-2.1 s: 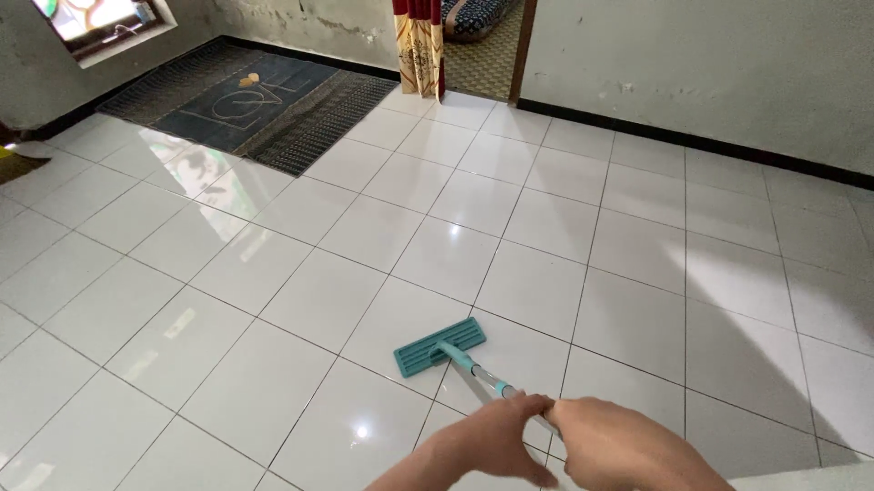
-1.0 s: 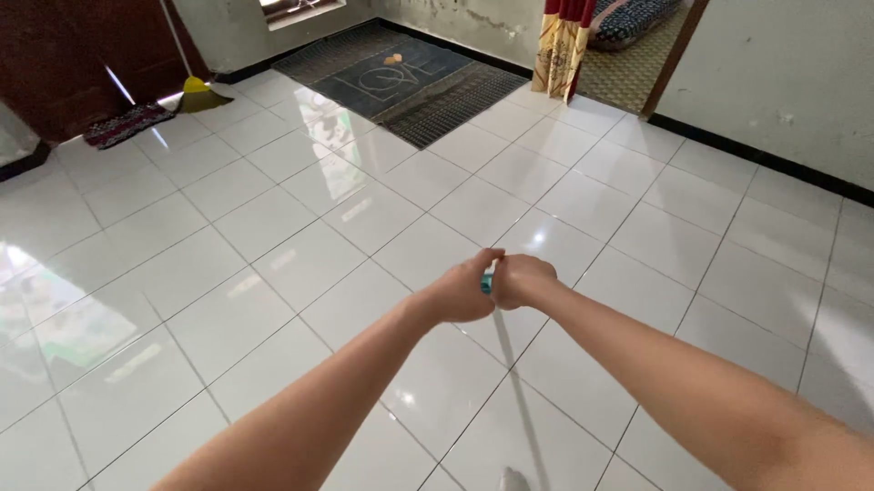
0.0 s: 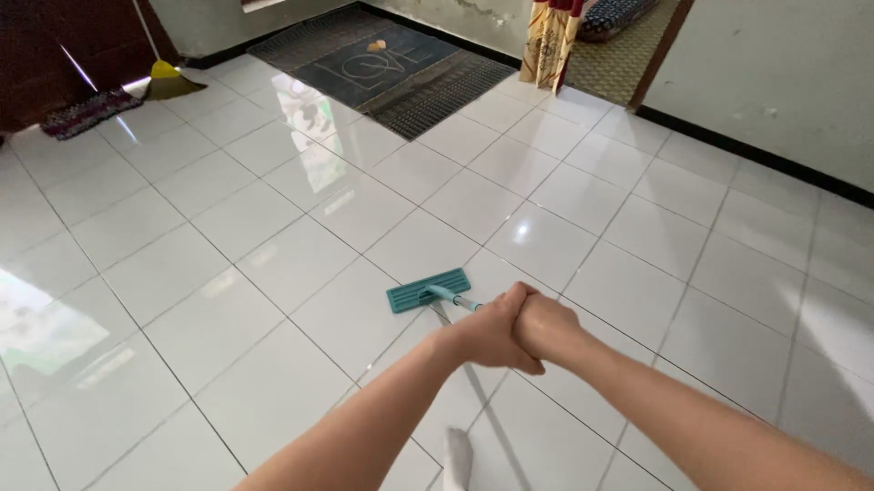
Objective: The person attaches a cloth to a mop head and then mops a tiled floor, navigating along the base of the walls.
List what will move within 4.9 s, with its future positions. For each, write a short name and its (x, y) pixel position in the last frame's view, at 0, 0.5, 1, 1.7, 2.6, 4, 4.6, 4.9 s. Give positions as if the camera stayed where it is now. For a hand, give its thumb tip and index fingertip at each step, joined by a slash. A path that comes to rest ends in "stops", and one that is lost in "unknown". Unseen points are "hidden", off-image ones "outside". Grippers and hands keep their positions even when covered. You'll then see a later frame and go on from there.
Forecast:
teal flat mop: (437, 292) (419, 194) (410, 205) (368, 183) (284, 275) (159, 256) (161, 168) (160, 137)
left hand: (534, 377)/(536, 301) (462, 251)/(446, 194) (500, 229)/(484, 190) (420, 258)/(402, 200) (368, 357)/(354, 271) (217, 309)/(188, 239) (174, 162)/(167, 134) (174, 128)/(174, 106)
right hand: (524, 340)/(527, 336) (453, 245)/(453, 234) (497, 244)/(480, 225) (403, 231)/(413, 230) (376, 336)/(370, 316) (233, 296)/(235, 290) (235, 200)/(230, 202) (246, 175)/(244, 178)

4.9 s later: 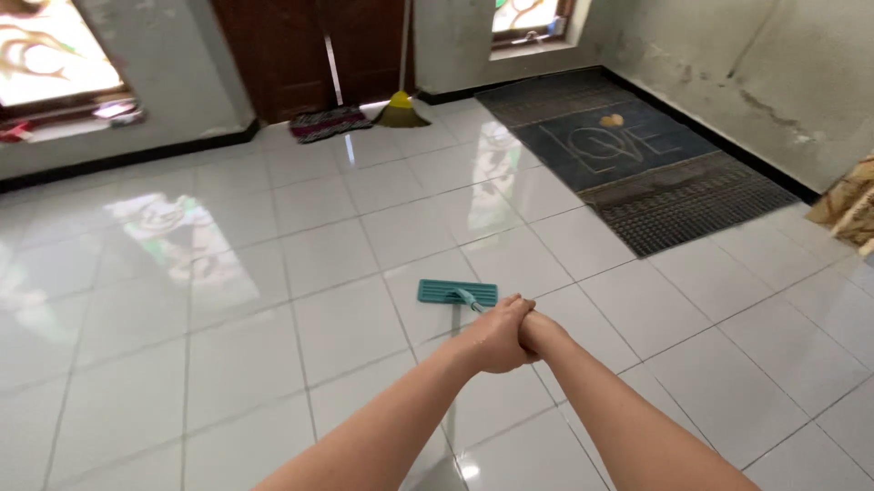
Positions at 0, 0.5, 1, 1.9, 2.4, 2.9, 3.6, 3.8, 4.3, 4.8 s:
teal flat mop: (463, 295) (436, 191) (435, 153) (445, 104) (444, 120) (444, 138) (439, 140) (442, 140) (426, 129) (450, 105)
left hand: (535, 361)/(530, 307) (474, 241)/(478, 200) (487, 186)/(499, 163) (494, 108)/(478, 92) (477, 131)/(466, 117) (438, 162)/(443, 151) (419, 170)/(424, 161) (415, 163)/(418, 155) (435, 164)/(439, 156) (469, 139)/(465, 126)
right hand: (523, 348)/(515, 345) (496, 263)/(491, 254) (507, 205)/(497, 200) (483, 113)/(487, 117) (493, 146)/(491, 152) (529, 107)/(530, 112) (466, 174)/(466, 180) (477, 169)/(477, 176) (460, 172)/(460, 172) (466, 139)/(472, 141)

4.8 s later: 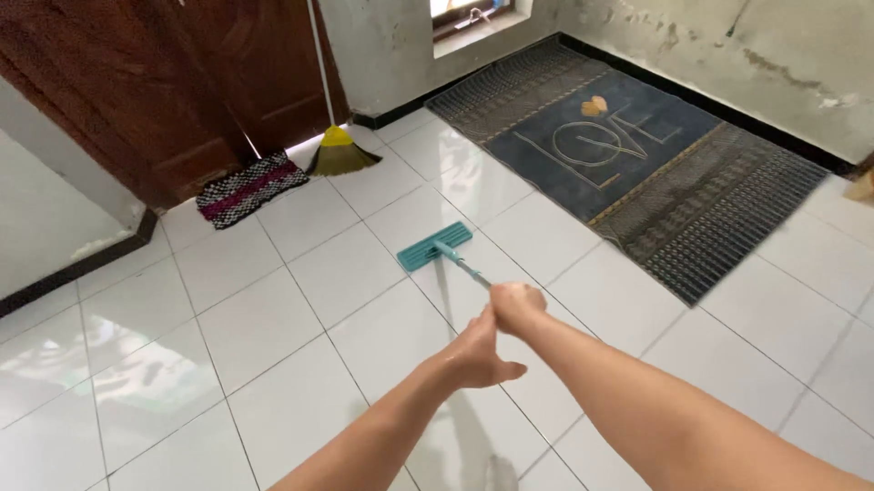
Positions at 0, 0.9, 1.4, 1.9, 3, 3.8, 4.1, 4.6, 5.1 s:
teal flat mop: (445, 251) (595, 345) outside (741, 349) (785, 475) outside outside outside outside
left hand: (523, 376)/(492, 312) outside/(562, 425) outside outside/(782, 402) outside outside outside outside outside
right hand: (492, 315)/(500, 311) outside outside (754, 429)/(763, 446) outside outside outside outside outside

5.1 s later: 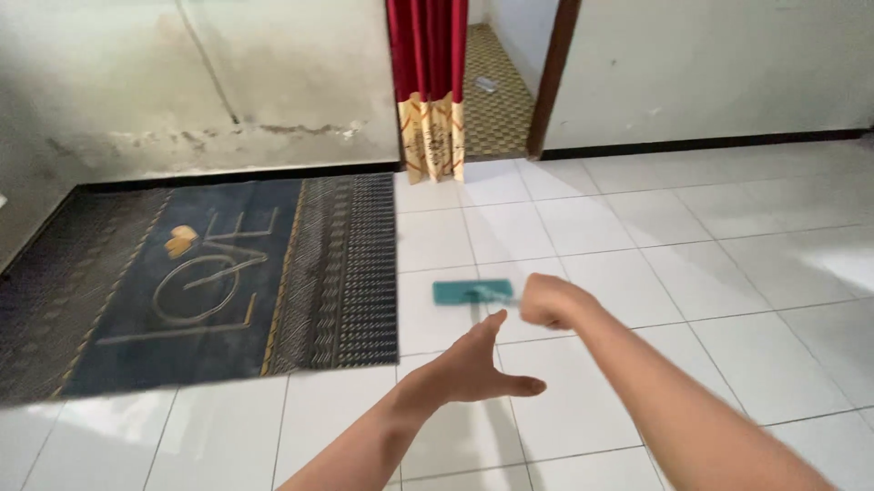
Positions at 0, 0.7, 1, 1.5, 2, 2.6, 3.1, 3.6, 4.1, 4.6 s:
teal flat mop: (482, 293) (446, 208) (451, 161) (457, 141) (443, 121) (406, 89) (393, 90) (397, 86) (410, 92) (426, 76)
left hand: (536, 392)/(500, 318) (509, 256)/(480, 219) (496, 180)/(475, 160) (498, 144)/(481, 156) (475, 123)/(459, 129) (415, 88)/(409, 96) (406, 89)/(411, 97) (403, 86)/(397, 82) (427, 112)/(429, 106) (445, 89)/(451, 83)
right hand: (547, 313)/(549, 320) (489, 243)/(490, 251) (469, 186)/(473, 190) (502, 181)/(499, 181) (476, 146)/(471, 148) (430, 108)/(430, 110) (435, 107)/(434, 109) (406, 102)/(410, 107) (445, 118)/(447, 119) (451, 95)/(451, 99)

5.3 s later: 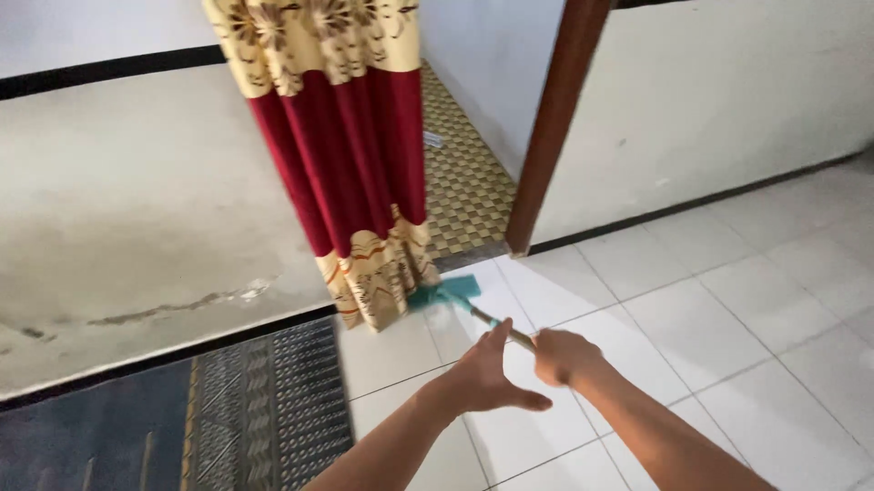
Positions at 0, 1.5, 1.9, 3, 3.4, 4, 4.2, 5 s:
teal flat mop: (456, 299) (560, 302) (530, 269) outside (621, 419) (601, 300) (600, 286) (628, 314)
left hand: (542, 409)/(499, 323) (646, 398)/(604, 330) (622, 417)/(573, 343) outside outside/(740, 476) (678, 422)/(611, 356) (660, 427)/(589, 370) (846, 381)/(738, 349)
right hand: (550, 362)/(543, 359) (732, 349)/(696, 351) (595, 306)/(594, 312) outside (712, 486)/(691, 460) (645, 365)/(635, 360) (659, 341)/(649, 340) (666, 404)/(663, 403)

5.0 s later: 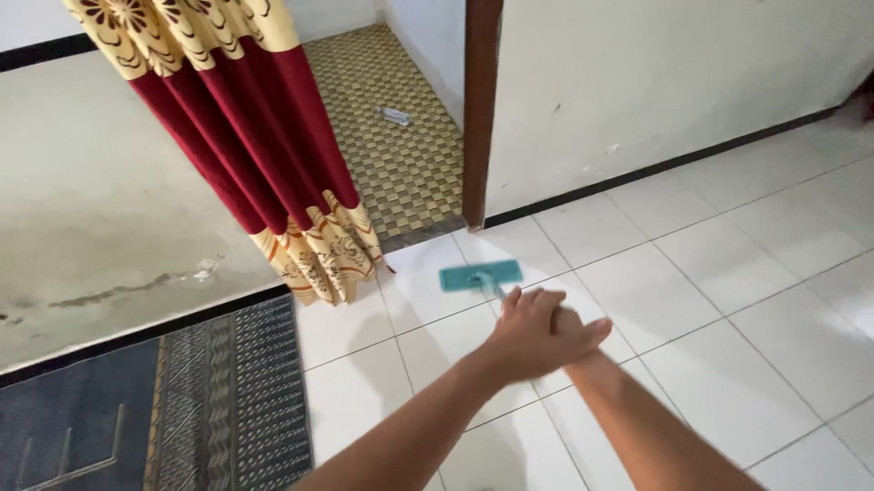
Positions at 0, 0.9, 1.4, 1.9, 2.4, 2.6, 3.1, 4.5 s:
teal flat mop: (486, 280) (499, 472) outside outside outside outside outside outside
left hand: (609, 332)/(561, 308) outside outside outside outside outside outside outside
right hand: (510, 365)/(516, 364) outside outside outside outside outside outside outside

